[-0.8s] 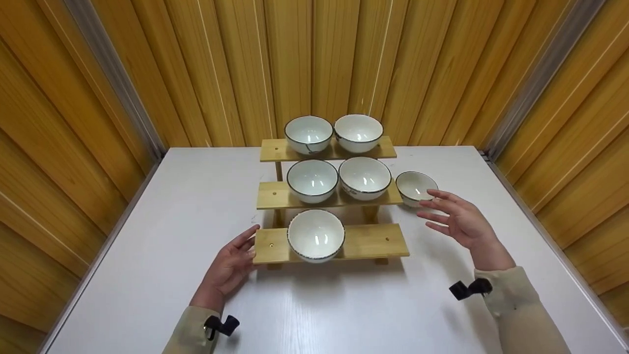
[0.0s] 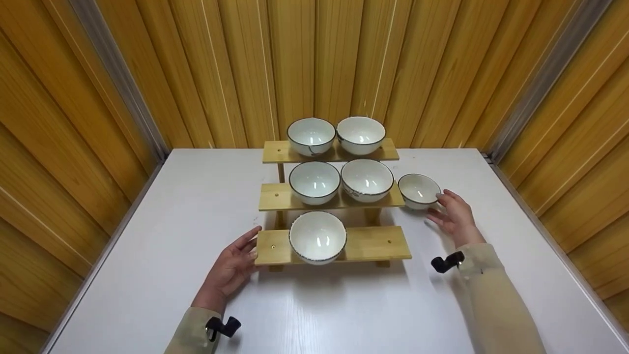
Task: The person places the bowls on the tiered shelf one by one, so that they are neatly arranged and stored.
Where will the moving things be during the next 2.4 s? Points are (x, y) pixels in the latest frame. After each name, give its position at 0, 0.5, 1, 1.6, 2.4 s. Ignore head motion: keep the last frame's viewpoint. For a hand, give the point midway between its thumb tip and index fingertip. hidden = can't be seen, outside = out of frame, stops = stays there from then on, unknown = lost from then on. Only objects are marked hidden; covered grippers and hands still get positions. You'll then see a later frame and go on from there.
white ceramic bowl with dark rim: (419, 192) (419, 192) (422, 197) (443, 202) (404, 229)
right hand: (447, 195) (441, 197) (446, 200) (463, 203) (425, 222)

